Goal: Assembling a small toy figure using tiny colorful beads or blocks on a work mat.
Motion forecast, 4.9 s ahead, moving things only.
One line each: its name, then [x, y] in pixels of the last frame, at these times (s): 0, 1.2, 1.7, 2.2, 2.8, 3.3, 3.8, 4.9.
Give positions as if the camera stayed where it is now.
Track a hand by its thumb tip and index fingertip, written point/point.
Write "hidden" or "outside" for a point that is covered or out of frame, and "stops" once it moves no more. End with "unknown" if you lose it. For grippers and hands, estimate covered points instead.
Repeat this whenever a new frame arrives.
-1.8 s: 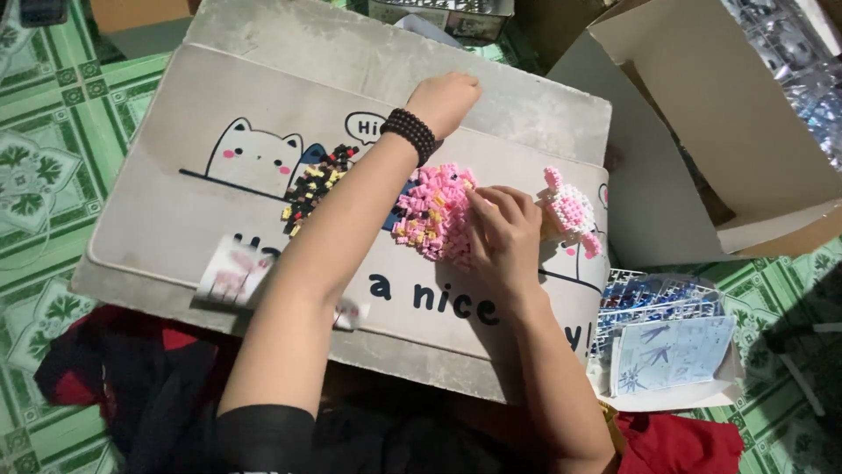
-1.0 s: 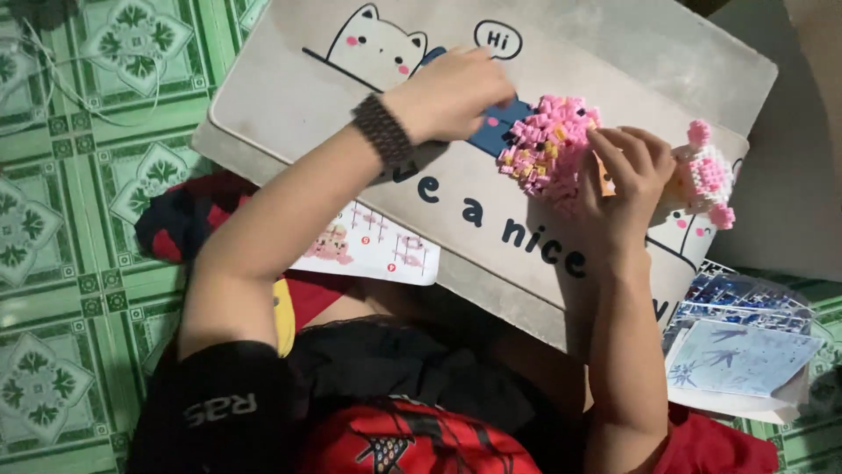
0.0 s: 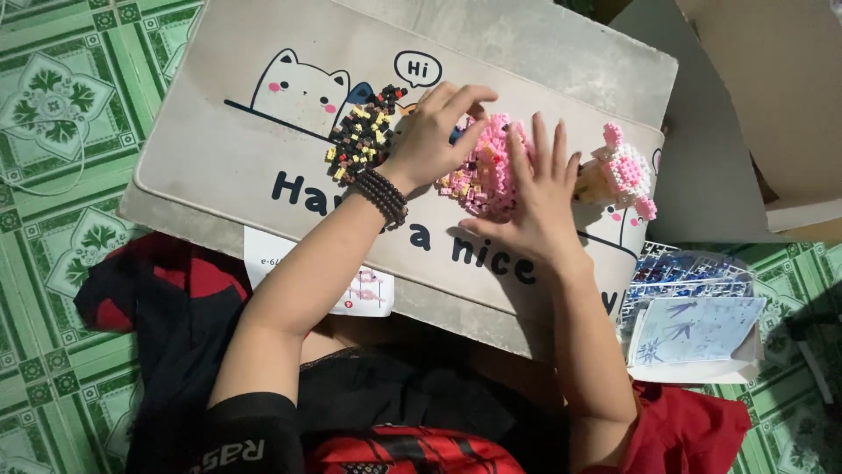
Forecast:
white folded instruction sheet: [329, 276] [329, 276] [329, 276] [329, 276] [329, 276] [329, 276] [329, 276] [304, 295]
pile of tiny pink blocks: [487, 169] [484, 160] [495, 149] [500, 149] [488, 146] stops
left hand: [488, 122]/[498, 99] [493, 113]/[508, 106] [508, 136]/[505, 108] [506, 100]/[511, 104] [473, 92]/[493, 93] [475, 107]/[493, 108] [484, 130]/[491, 131] [356, 362]/[348, 372]
right hand: [456, 223]/[510, 123] [429, 195]/[493, 114] [451, 182]/[503, 109] [468, 170]/[503, 106] [569, 135]/[533, 115] [510, 146]/[508, 141] [517, 165]/[522, 167] [386, 312]/[348, 281]

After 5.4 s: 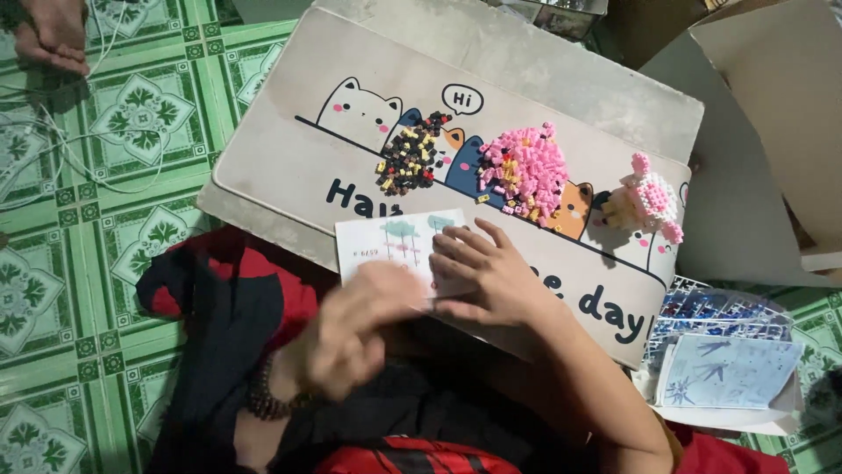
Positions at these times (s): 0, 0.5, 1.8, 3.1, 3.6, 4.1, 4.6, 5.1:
pink and white block figure: [650, 199] [650, 199] [650, 199] [650, 199] [650, 199] [637, 187] [435, 160] [418, 145]
white folded instruction sheet: [401, 253] [411, 226] [416, 256] [415, 246] [420, 208] [415, 217] [417, 217] [407, 217]
left hand: [379, 351]/[419, 309] [419, 418]/[457, 403] [435, 324]/[430, 259] [421, 268]/[413, 233] [424, 223]/[419, 186] [420, 230]/[421, 192] [399, 218]/[395, 176] [401, 228]/[394, 207]
right hand: [433, 304]/[429, 255] [435, 271]/[437, 223] [457, 242]/[454, 232] [431, 273]/[435, 233] [528, 206]/[546, 183] [614, 184]/[640, 180] [429, 185]/[420, 149] [434, 178]/[427, 140]

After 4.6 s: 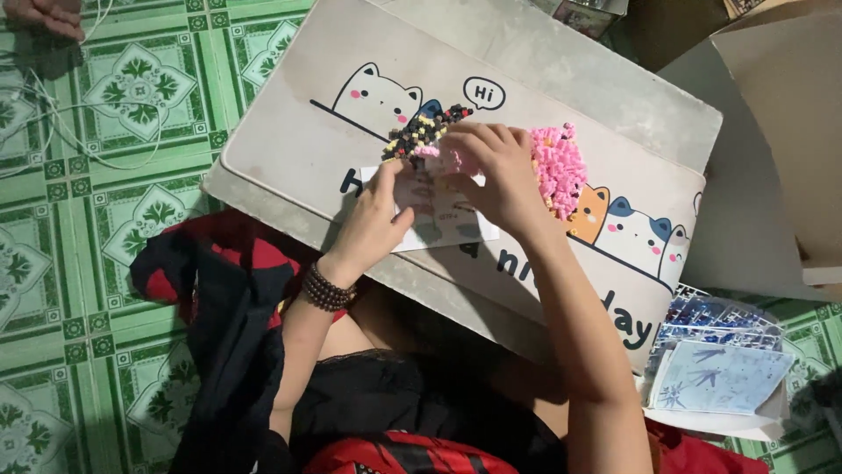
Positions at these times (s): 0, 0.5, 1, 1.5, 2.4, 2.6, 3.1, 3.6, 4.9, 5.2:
pink and white block figure: [454, 154] [437, 137] [452, 138] [459, 130] [450, 135] [448, 131] [444, 139] [444, 140] [425, 141] [428, 140]
white folded instruction sheet: [428, 211] [418, 210] [430, 204] [427, 201] [431, 197] [432, 196] [424, 196] [441, 197] stops
left hand: [409, 212]/[407, 168] [411, 222]/[405, 200] [429, 175]/[427, 126] [433, 144]/[446, 99] [444, 156]/[461, 112] [438, 162]/[460, 108] [398, 221]/[404, 201] [436, 170]/[429, 116] [393, 145]/[427, 113] [426, 164]/[464, 129]
right hand: [443, 178]/[437, 141] [449, 172]/[445, 132] [448, 243]/[443, 210] [448, 246]/[446, 209] [432, 267]/[429, 220] [422, 278]/[423, 220] [420, 275]/[424, 219] [421, 277]/[423, 220] [418, 282]/[422, 213] [463, 242]/[470, 198]

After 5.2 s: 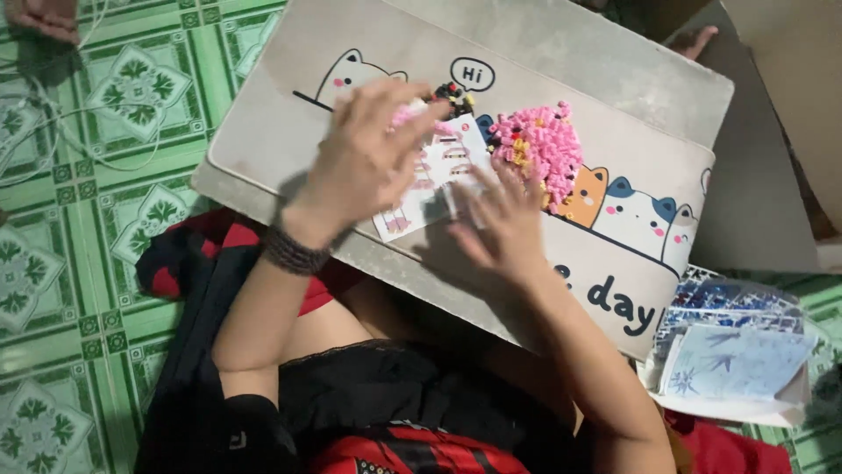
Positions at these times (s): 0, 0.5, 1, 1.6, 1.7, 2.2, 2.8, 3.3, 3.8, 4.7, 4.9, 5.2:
left hand: [409, 146]/[444, 107] [519, 169]/[527, 148] [531, 161]/[545, 132] [513, 214]/[540, 208] [513, 215]/[538, 205] [513, 206]/[519, 197] [512, 192]/[518, 183] [500, 202]/[505, 190] [520, 222]/[517, 203] [507, 197]/[507, 194] [502, 203]/[507, 197] [504, 206]/[510, 196]
right hand: [452, 225]/[458, 180] [577, 188]/[578, 173] [551, 186]/[551, 177] [544, 183]/[544, 172] [543, 183]/[542, 173] [553, 186]/[545, 180] [523, 224]/[526, 218] [518, 230]/[515, 215] [526, 215]/[531, 209] [535, 202]/[537, 197] [530, 213]/[534, 210] [532, 213]/[531, 211]

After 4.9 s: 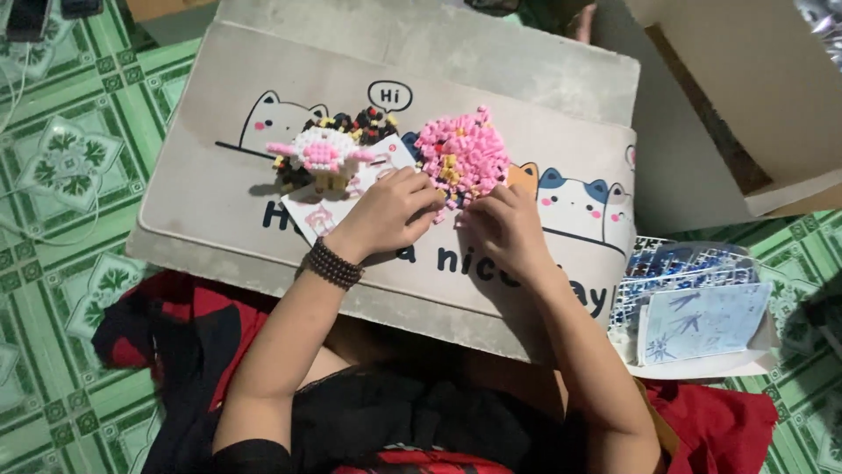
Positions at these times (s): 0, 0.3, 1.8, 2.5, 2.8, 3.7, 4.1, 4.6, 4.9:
left hand: [435, 214]/[439, 207] [438, 216]/[442, 205] [450, 223]/[447, 213] [452, 224]/[452, 211] [452, 223]/[454, 210] [454, 223]/[454, 208] [455, 224]/[456, 210] [456, 215]/[456, 221] [452, 212]/[456, 214]

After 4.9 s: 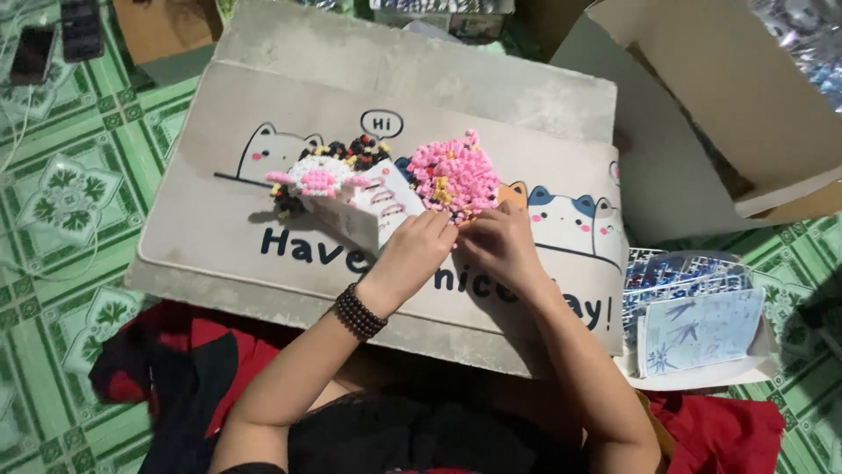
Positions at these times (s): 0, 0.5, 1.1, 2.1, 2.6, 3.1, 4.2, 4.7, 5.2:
left hand: [445, 230]/[450, 232] [417, 231]/[428, 227] [439, 246]/[435, 235] [444, 237]/[443, 240] [441, 245]/[439, 232] [442, 248]/[442, 238] [434, 249]/[440, 252] [430, 245]/[438, 252] [425, 244]/[441, 247]
right hand: [461, 243]/[463, 236] [458, 243]/[467, 237] [457, 250]/[455, 239] [455, 248]/[454, 243] [454, 250]/[452, 240] [453, 253]/[448, 239] [462, 270]/[452, 262] stops

